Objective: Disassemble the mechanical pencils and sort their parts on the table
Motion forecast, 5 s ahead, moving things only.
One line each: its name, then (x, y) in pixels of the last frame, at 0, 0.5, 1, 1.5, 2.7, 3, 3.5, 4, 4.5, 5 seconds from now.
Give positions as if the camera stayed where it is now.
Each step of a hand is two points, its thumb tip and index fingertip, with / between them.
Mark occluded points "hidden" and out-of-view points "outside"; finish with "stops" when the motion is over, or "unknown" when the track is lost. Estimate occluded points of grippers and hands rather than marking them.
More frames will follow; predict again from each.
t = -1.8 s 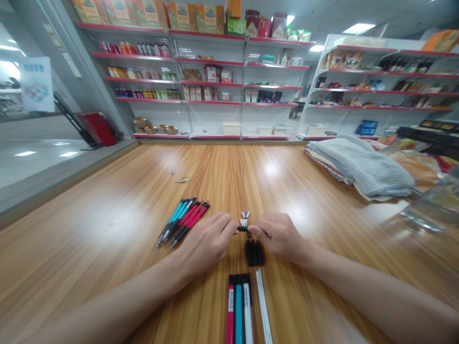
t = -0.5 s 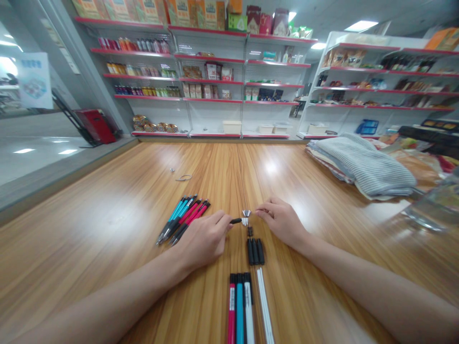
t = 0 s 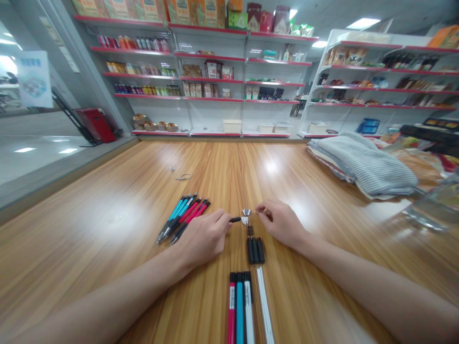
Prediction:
black rubber pen grip: (235, 220) (234, 220) (234, 219) (235, 219) (235, 220) (235, 219) (235, 219) (241, 227) (245, 227) (248, 224)
left hand: (227, 225)/(228, 227) (226, 225)/(226, 228) (227, 225)/(226, 227) (228, 225)/(227, 227) (229, 225)/(227, 227) (229, 225)/(227, 227) (229, 225)/(228, 227) (239, 234)/(237, 233) (239, 233)/(233, 240) (235, 230)/(239, 231)
right hand: (264, 214)/(258, 213) (267, 213)/(259, 210) (262, 213)/(256, 211) (259, 213)/(253, 211) (257, 213)/(251, 211) (257, 212)/(250, 210) (256, 214)/(251, 210) (247, 228)/(255, 234) (249, 230)/(252, 233) (252, 228)/(247, 226)

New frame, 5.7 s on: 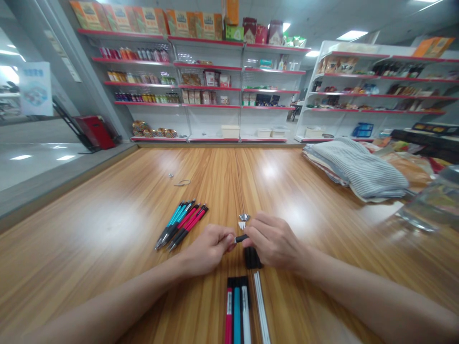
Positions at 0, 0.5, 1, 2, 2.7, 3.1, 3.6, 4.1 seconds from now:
white pen barrel with black clicker: (234, 241) (238, 232) (234, 239) (236, 252) (236, 248) (232, 250) (231, 252) hidden
left hand: (233, 238)/(226, 252) (233, 236)/(234, 238) (227, 241)/(225, 251) (240, 253)/(229, 262) (240, 241)/(229, 257) (240, 238)/(231, 256) (242, 237)/(239, 251) (242, 239)/(239, 257)
right hand: (246, 240)/(254, 244) (251, 231)/(258, 238) (245, 240)/(254, 243) (244, 248)/(252, 253) (252, 243)/(253, 243) (253, 243)/(245, 233) (252, 242)/(245, 240) (251, 246)/(248, 244)

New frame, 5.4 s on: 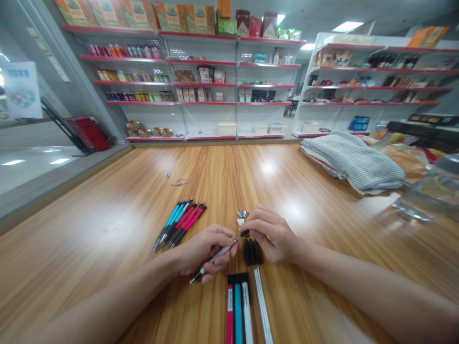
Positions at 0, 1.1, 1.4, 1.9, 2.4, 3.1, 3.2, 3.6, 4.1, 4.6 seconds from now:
white pen barrel with black clicker: (213, 259) (209, 262) (209, 262) (208, 263) (208, 261) (202, 257) stops
black rubber pen grip: (245, 233) (263, 208) (258, 205) (267, 221) (274, 236) (267, 253) (267, 251) (263, 251) stops
thin white pen refill: (236, 240) hidden hidden hidden hidden (231, 233) stops
left hand: (236, 242)/(234, 253) (236, 230)/(225, 249) (236, 231)/(225, 250) (237, 232)/(225, 251) (237, 233)/(225, 251) (232, 230)/(223, 249) (233, 231)/(223, 250) (230, 229)/(219, 245) (231, 230)/(222, 249) (232, 231)/(236, 253)
right hand: (254, 234)/(242, 232) (257, 213)/(259, 215) (261, 208)/(258, 203) (273, 223)/(270, 221) (269, 232)/(281, 240) (261, 246)/(275, 256) (261, 243)/(274, 254) (262, 247)/(272, 257) stops

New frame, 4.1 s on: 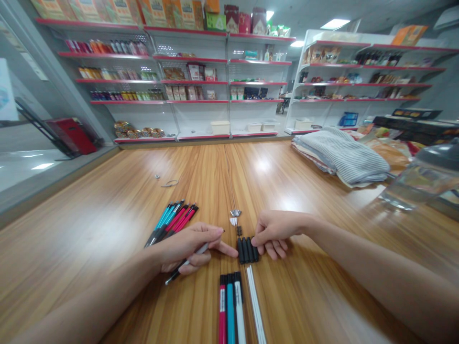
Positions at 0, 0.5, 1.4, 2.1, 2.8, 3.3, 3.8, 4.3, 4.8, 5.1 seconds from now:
white pen barrel with black clicker: (191, 258) (192, 258) (194, 258) (196, 264) (202, 252) (198, 263) stops
small dark pen spring: (223, 230) (224, 232) (223, 231) (239, 219) (247, 227) (247, 228) (243, 230) stops
thin white pen refill: (221, 232) (222, 234) (221, 233) (231, 231) (222, 218) stops
left hand: (223, 230)/(214, 249) (224, 231)/(228, 253) (222, 229)/(216, 249) (230, 233)/(226, 247) (221, 219)/(225, 234) (224, 221)/(225, 233) stops
right hand: (253, 247)/(265, 257) (253, 247)/(264, 256) (255, 247)/(269, 251) (242, 220)/(243, 223) (252, 227)/(246, 226) (252, 226)/(250, 225) (248, 226)/(250, 225) (247, 227)/(248, 225) stops

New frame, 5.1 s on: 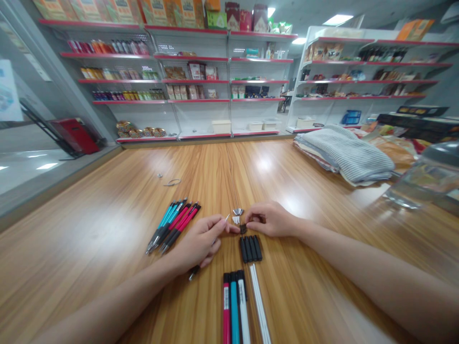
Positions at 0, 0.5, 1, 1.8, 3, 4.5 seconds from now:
white pen barrel with black clicker: (200, 262) (200, 261) (194, 268) stops
thin white pen refill: (227, 217) (227, 217) (233, 223) (244, 215) (266, 290) (274, 320)
left hand: (227, 220)/(227, 233) (228, 220)/(226, 233) (231, 225)/(231, 241) (233, 227)/(231, 244) (232, 232)/(232, 244) (233, 232)/(231, 244)
right hand: (250, 227)/(249, 225) (250, 227)/(249, 225) (246, 228)/(238, 218) (255, 202)/(258, 206) outside (277, 299)/(257, 302)

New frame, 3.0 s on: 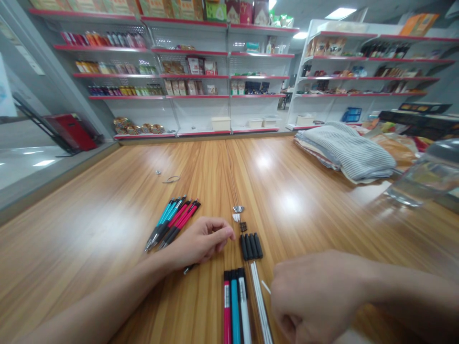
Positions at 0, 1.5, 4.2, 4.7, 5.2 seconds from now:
white pen barrel with black clicker: (194, 265) (193, 265) hidden (243, 215) (242, 213)
thin white pen refill: (267, 288) (275, 318) (266, 301) stops
left hand: (233, 230)/(233, 241) (234, 230)/(232, 242) (217, 225)/(225, 241) (228, 213)/(236, 208) (234, 223)/(235, 224)
right hand: outside (278, 297)/(258, 300) (254, 234)/(262, 236) (249, 221)/(250, 223) (251, 211)/(251, 212)

